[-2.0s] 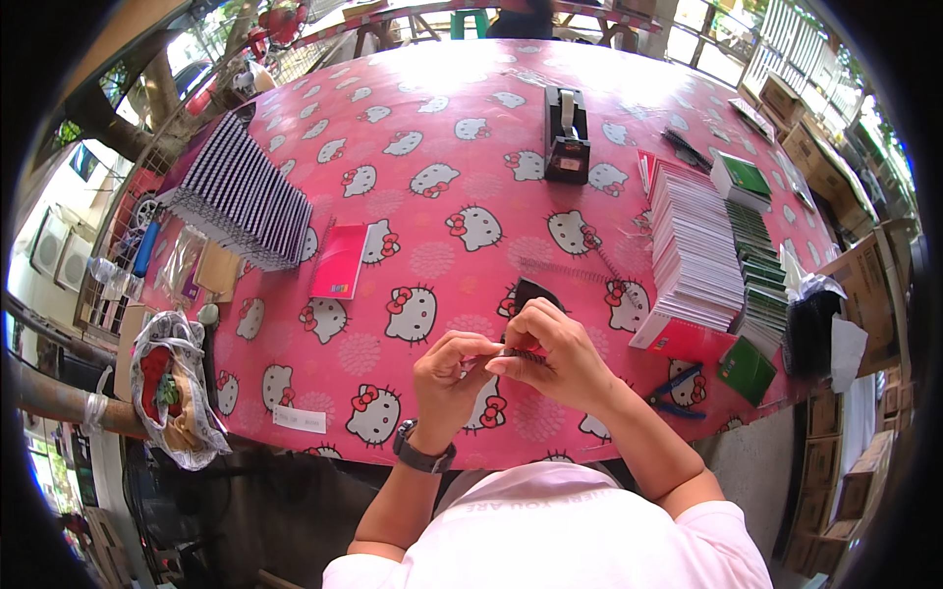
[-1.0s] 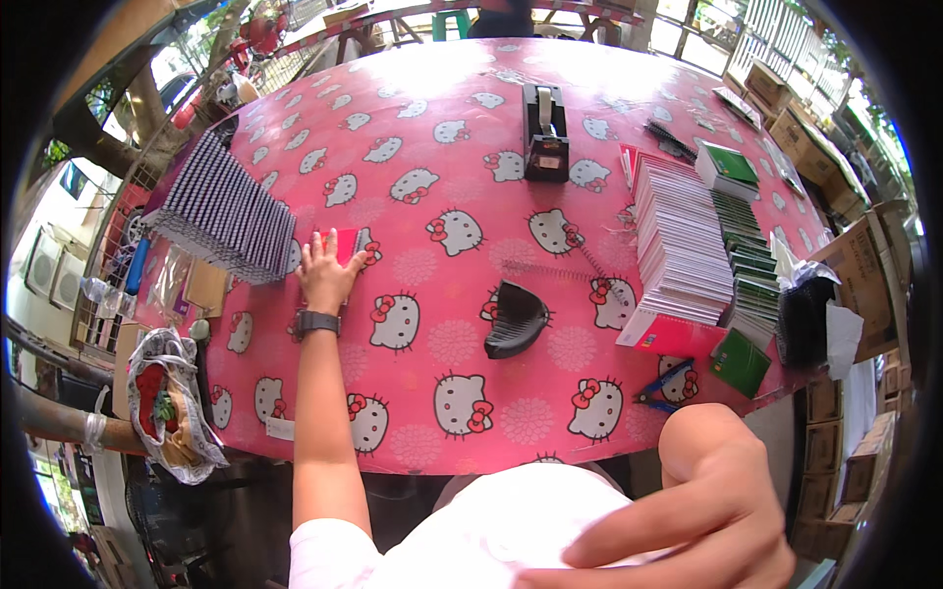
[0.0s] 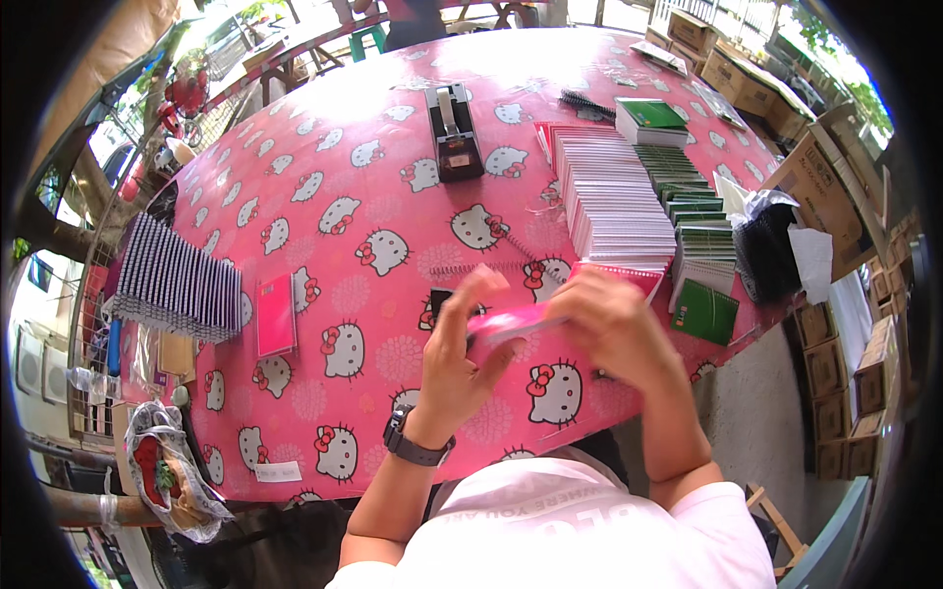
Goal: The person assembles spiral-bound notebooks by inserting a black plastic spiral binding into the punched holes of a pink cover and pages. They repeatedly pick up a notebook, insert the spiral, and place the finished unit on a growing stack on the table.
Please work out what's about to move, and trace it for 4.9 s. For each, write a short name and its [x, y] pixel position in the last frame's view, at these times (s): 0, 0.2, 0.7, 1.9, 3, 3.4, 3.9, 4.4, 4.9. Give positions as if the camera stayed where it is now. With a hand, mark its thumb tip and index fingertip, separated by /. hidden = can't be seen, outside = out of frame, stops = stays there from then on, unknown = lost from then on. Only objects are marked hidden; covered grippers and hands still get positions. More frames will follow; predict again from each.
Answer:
pink notebook: [516, 324] [444, 367] [440, 363] [400, 371] [407, 373] [401, 368] [414, 366] [422, 382] [428, 390]
black curved rubber tool: [446, 309] [446, 309] [446, 309] [446, 309] [446, 309] [446, 309] [446, 309] [451, 325] [448, 333]
black spiral coil: [474, 271] [474, 271] [474, 271] [453, 316] [471, 342] [460, 346] [475, 349] [497, 370] [501, 379]
left hand: [510, 337]/[495, 303] [433, 385]/[426, 367] [438, 391]/[436, 365] [408, 367]/[406, 352] [423, 373]/[415, 362] [424, 366]/[415, 355] [455, 366]/[440, 354] [473, 382]/[460, 371] [458, 394]/[439, 387]
right hand: [564, 320]/[563, 308] [509, 356]/[507, 340] [453, 356]/[453, 346] [454, 328]/[432, 322] [452, 363]/[446, 339] [442, 355]/[449, 338] [465, 358]/[469, 342] [478, 328]/[496, 299] [455, 363]/[449, 311]

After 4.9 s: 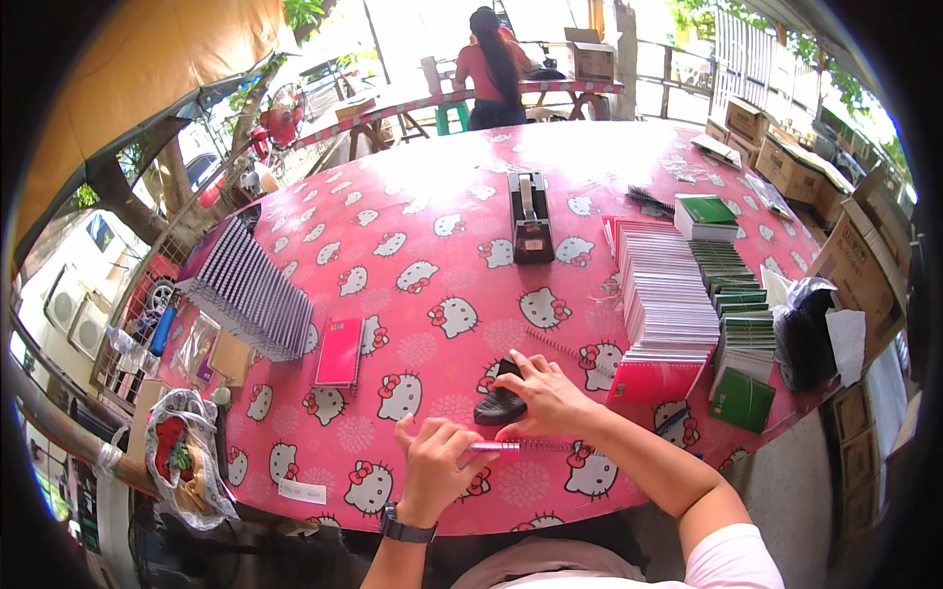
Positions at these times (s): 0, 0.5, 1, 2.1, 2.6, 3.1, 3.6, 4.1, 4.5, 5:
pink notebook: [471, 448] [477, 458] [475, 454] [488, 435] [509, 437] [492, 421] [501, 384] [478, 382] stops
black curved rubber tool: [501, 398] [533, 432] [520, 439] [509, 411] [511, 414] [510, 408] [526, 401] stops
black spiral coil: [542, 446] [559, 463] [541, 457] [523, 437] [522, 449] [515, 442] [503, 359] [473, 357] [480, 358] [480, 361]
left hand: [500, 454]/[483, 445] [503, 461]/[487, 443] [507, 466]/[476, 412] [488, 444]/[466, 426] [461, 426]/[454, 406] [461, 428]/[461, 408] [473, 361]/[473, 350] [459, 364]/[460, 353] stops
right hand: [501, 429]/[503, 381] [536, 439]/[521, 429] [527, 443]/[511, 430] [515, 426]/[507, 414] [523, 423]/[502, 415] [510, 433]/[508, 404] [497, 369]/[495, 349] [481, 365]/[479, 347] [482, 366]/[474, 342] [478, 369]/[474, 351]

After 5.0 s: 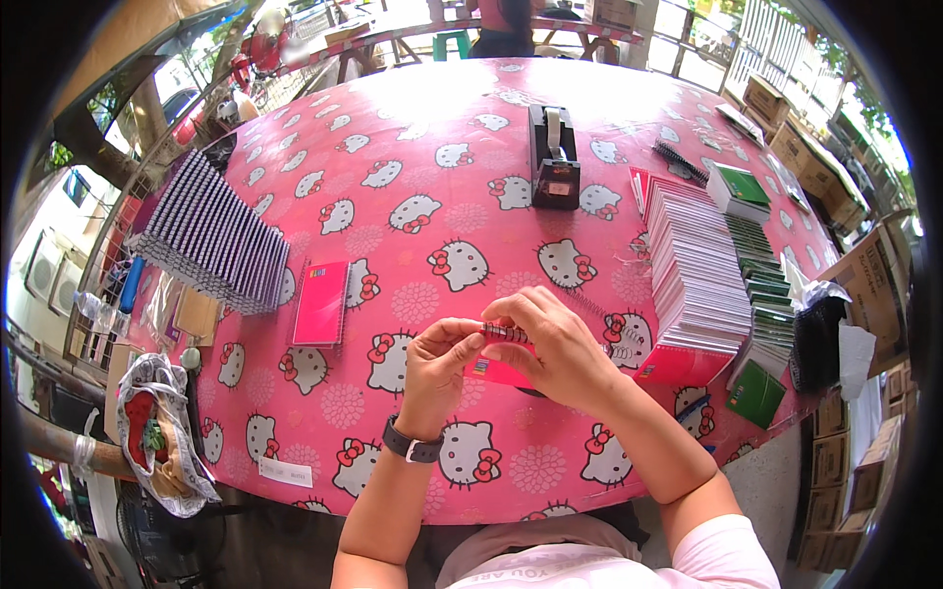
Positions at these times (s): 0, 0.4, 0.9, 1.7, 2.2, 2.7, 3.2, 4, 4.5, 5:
pink notebook: [504, 365] [510, 373] [512, 384] [457, 333] [326, 307] [315, 295] [316, 312] stops
pink notebook: [685, 364] [685, 364] [685, 364] [685, 364] [669, 357] [674, 363] [552, 431] [532, 389] [525, 395] [517, 397]
black spiral coil: [507, 334] [516, 341] [508, 341] [455, 299] [300, 306] [293, 288] [338, 312] stops
black spiral coil: [595, 309] [595, 309] [595, 309] [595, 309] [595, 309] [595, 309] [595, 309] [594, 300] [590, 355] [602, 381]
left hand: [477, 337]/[477, 323] [491, 343]/[491, 331] [501, 339]/[485, 318] [390, 309]/[386, 296] [309, 330]/[289, 322] [341, 316]/[301, 289] [543, 442]/[544, 408] [523, 396]/[544, 375] [528, 397]/[538, 378] [522, 401]/[539, 388]
right hand: [500, 340]/[496, 318] [489, 349]/[511, 330] [502, 339]/[511, 328] [520, 358]/[532, 286] [678, 350]/[689, 327] [681, 381]/[698, 367] [582, 432]/[594, 417] [570, 296]/[569, 284] [576, 362]/[561, 341] [580, 391]/[575, 376]

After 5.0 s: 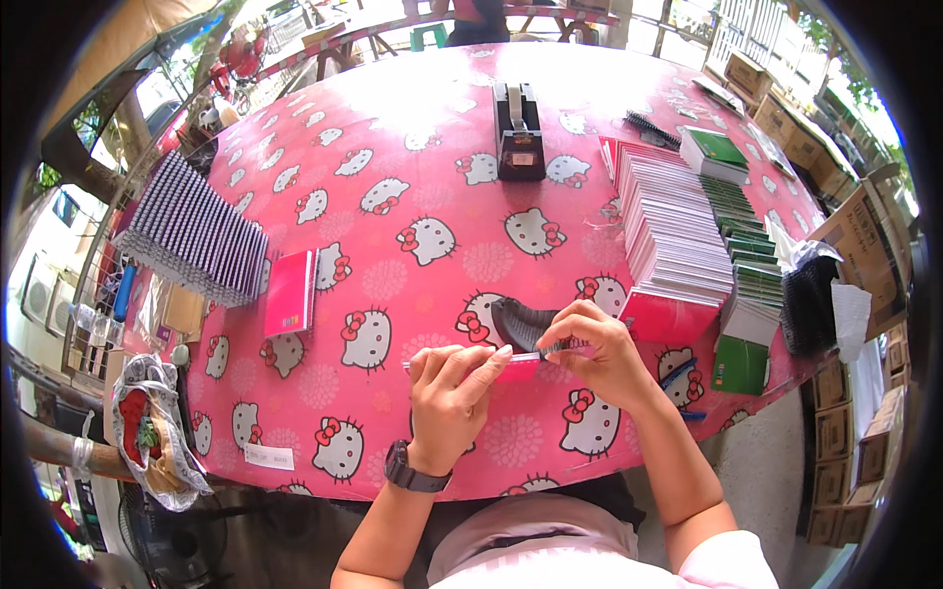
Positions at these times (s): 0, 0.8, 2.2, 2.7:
pink notebook: [486, 365] [478, 379] stops
black curved rubber tool: [525, 324] [525, 324] [537, 352] [525, 347]
black spiral coil: [575, 345] [552, 378] [553, 391] [538, 389]
left hand: [491, 368]/[506, 353] [528, 391]/[521, 366] [501, 392]/[491, 356] [479, 369]/[433, 314]
right hand: [552, 356]/[543, 339] [537, 368]/[531, 331] [542, 362]/[529, 350] [535, 354]/[518, 344]

